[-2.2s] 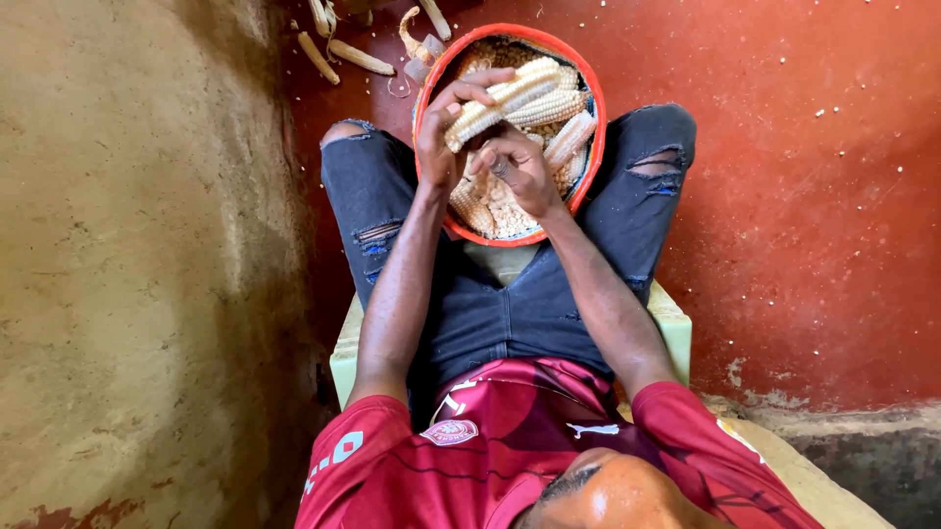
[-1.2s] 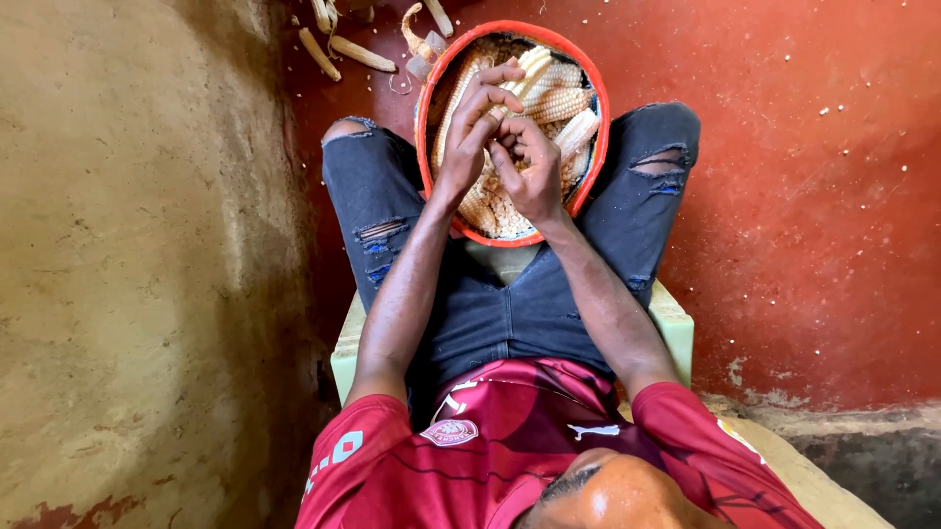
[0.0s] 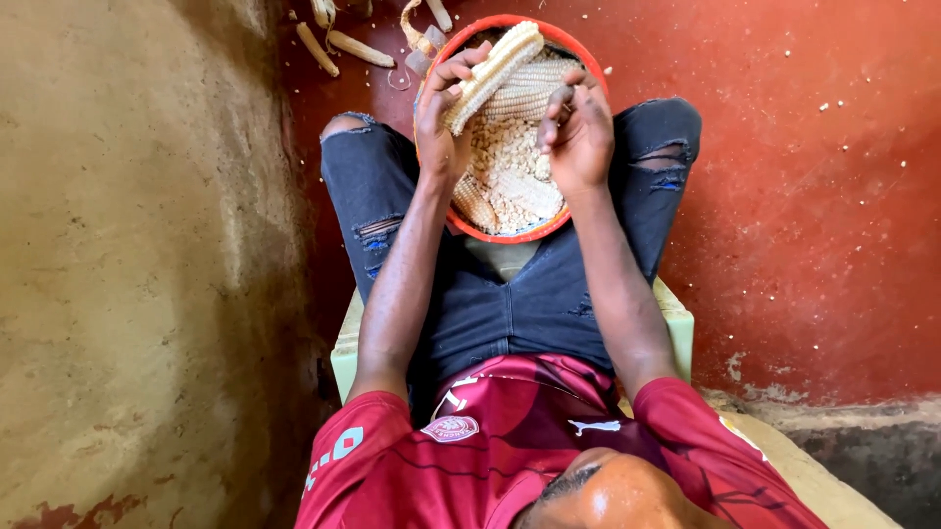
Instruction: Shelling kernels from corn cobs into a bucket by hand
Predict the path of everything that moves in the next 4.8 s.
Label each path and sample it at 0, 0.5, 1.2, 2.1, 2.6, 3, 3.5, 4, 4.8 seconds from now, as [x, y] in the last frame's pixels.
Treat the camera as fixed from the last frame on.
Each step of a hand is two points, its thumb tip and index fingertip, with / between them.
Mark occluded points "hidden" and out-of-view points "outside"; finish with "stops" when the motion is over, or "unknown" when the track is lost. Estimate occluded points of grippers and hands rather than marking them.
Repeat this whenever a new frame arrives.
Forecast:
white corn cob: [494, 75] [496, 93] [503, 104] stops
left hand: [462, 95]/[469, 82] [438, 87]/[476, 92] [456, 87]/[479, 112] [448, 87]/[469, 114] [454, 91]/[473, 111] [470, 97]/[490, 118] [456, 93]/[474, 115] [463, 95]/[485, 120] [460, 95]/[483, 118]
right hand: [579, 93]/[570, 81] [546, 65]/[528, 73] [554, 84]/[551, 107] [552, 88]/[529, 96] [538, 99]/[532, 95] [539, 93]/[540, 106] [532, 104]/[530, 97] [534, 97]/[525, 93] [529, 110]/[526, 92]

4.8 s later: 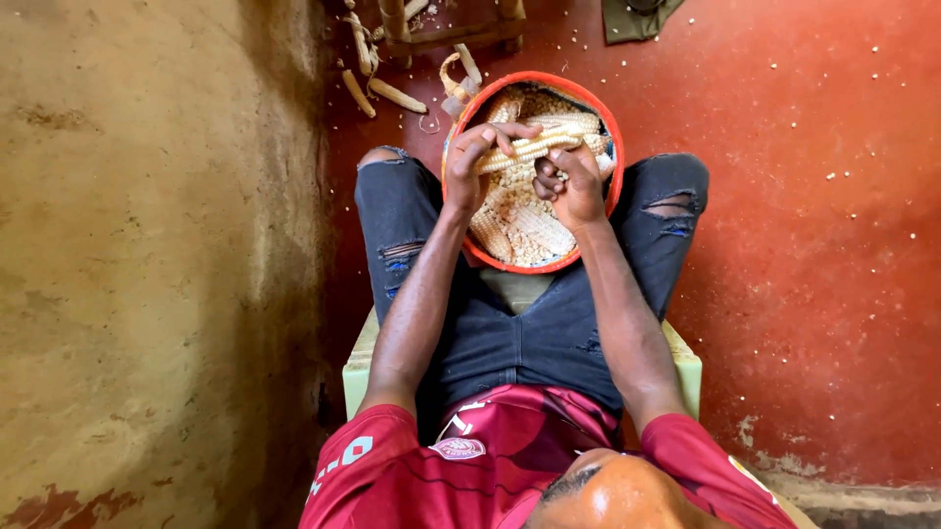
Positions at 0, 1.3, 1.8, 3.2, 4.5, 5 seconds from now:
left hand: [493, 134]/[511, 155] [503, 136]/[517, 156] [510, 147]/[537, 139] [516, 150]/[549, 136] [519, 160]/[545, 148] [523, 154]/[556, 151]
right hand: [551, 153]/[550, 138] [543, 148]/[537, 162] [543, 148]/[530, 155] [525, 164]/[513, 167] [509, 184]/[518, 186] [519, 182]/[518, 180]

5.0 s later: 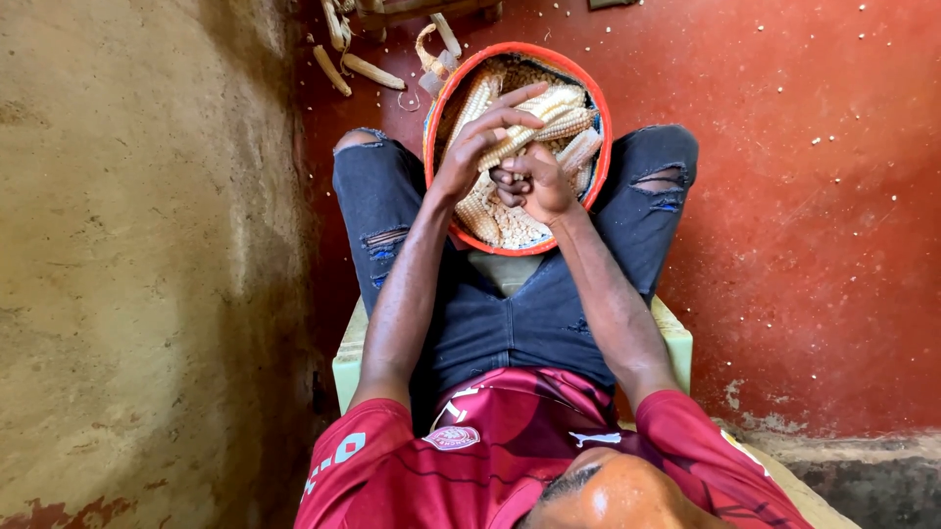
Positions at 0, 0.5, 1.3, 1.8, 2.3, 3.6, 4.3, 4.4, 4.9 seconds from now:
left hand: [505, 134]/[540, 129] [493, 127]/[518, 136] [485, 115]/[523, 127] [464, 104]/[514, 114] [484, 123]/[518, 117] [486, 140]/[522, 134] [490, 141]/[525, 128] stops
right hand: [502, 163]/[502, 161] [487, 171]/[493, 159] [481, 178]/[485, 158] [569, 109]/[545, 123] [557, 121]/[546, 116] [536, 132]/[531, 128] [529, 132]/[526, 137] [529, 131]/[525, 134] [526, 138]/[527, 147]

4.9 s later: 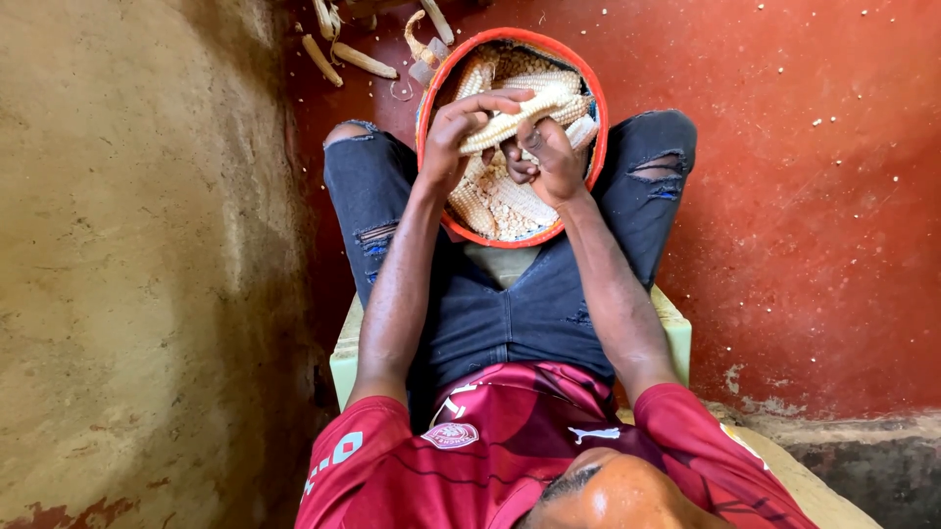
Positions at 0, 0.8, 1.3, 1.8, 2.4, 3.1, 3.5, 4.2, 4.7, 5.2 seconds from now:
white corn cob: [513, 119] [514, 121] [515, 122] [519, 118] [517, 115] [517, 109] [526, 102] [530, 96] [507, 100] [487, 110]
left hand: [485, 124]/[517, 115] [485, 125]/[510, 113] [491, 121]/[504, 118] [490, 124]/[509, 114] [502, 123]/[533, 110] [499, 112]/[516, 92] [509, 109]/[524, 88] [509, 100]/[525, 77] [490, 107]/[502, 88] [470, 119]/[486, 99]
right hand: [520, 127]/[521, 135] [509, 140]/[503, 129] [505, 142]/[503, 139] [513, 140]/[495, 135] [513, 128]/[511, 138] [510, 122]/[505, 138] [509, 126]/[502, 136] [518, 120]/[508, 126] [497, 119]/[487, 131] [464, 139]/[461, 151]

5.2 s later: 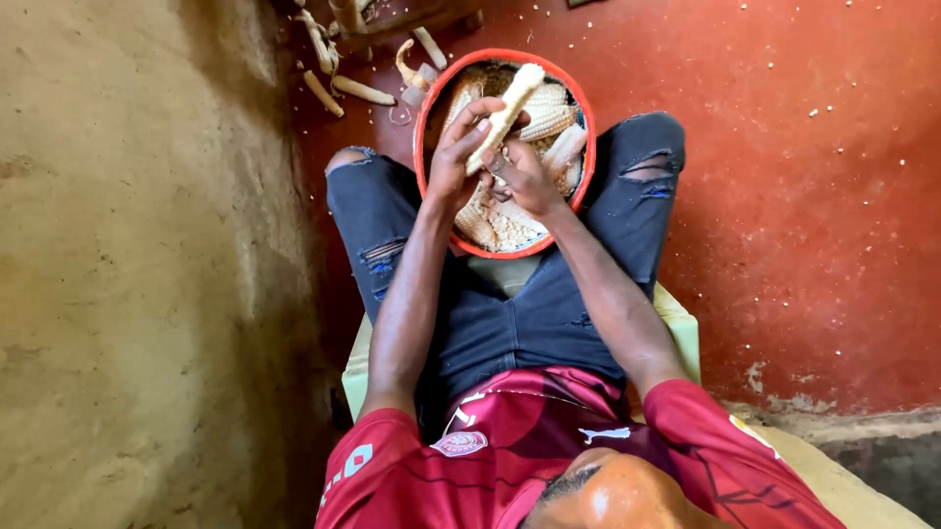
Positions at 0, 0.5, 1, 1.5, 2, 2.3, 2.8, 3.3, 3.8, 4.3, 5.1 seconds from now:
white corn cob: [503, 118] [494, 113] [478, 112] [500, 97] [500, 96] [500, 96] [478, 98] [496, 99] [505, 107] stops
left hand: [488, 127]/[501, 107] [474, 123]/[479, 102] [458, 123]/[462, 100] [487, 106]/[491, 85] [482, 105]/[487, 84] [483, 104]/[489, 82] [465, 109]/[471, 86] [482, 117]/[485, 101] [491, 120]/[498, 103] stops
right hand: [482, 148]/[480, 159] [474, 164]/[477, 160] [460, 168]/[467, 152] [480, 147]/[481, 144] [478, 157]/[479, 146] [479, 151]/[474, 134] [499, 153]/[491, 160] [541, 96]/[526, 76] [548, 62]/[519, 61] [548, 71]/[516, 66] [531, 80]/[516, 78]

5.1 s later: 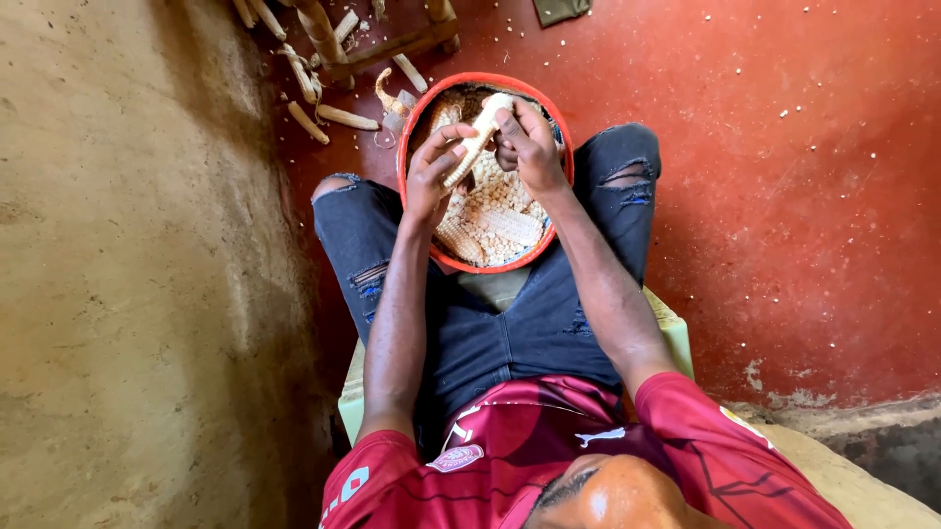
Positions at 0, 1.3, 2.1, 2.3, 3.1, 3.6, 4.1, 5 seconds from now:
white corn cob: [479, 138] [482, 140] [486, 134] [487, 132] [478, 132] [478, 132] [476, 131] [467, 121]
left hand: [465, 150]/[472, 135] [464, 148]/[472, 132] [473, 149]/[473, 130] [478, 148]/[477, 127] [466, 141]/[472, 114] [467, 141]/[474, 113] [461, 140]/[467, 116] [459, 131]/[472, 128]
right hand: [499, 113]/[486, 110] [491, 121]/[488, 110] [490, 128]/[486, 125] [484, 136]/[478, 135] [477, 146]/[469, 138] [470, 154]/[464, 139] [464, 166]/[461, 147] [464, 159]/[464, 154]

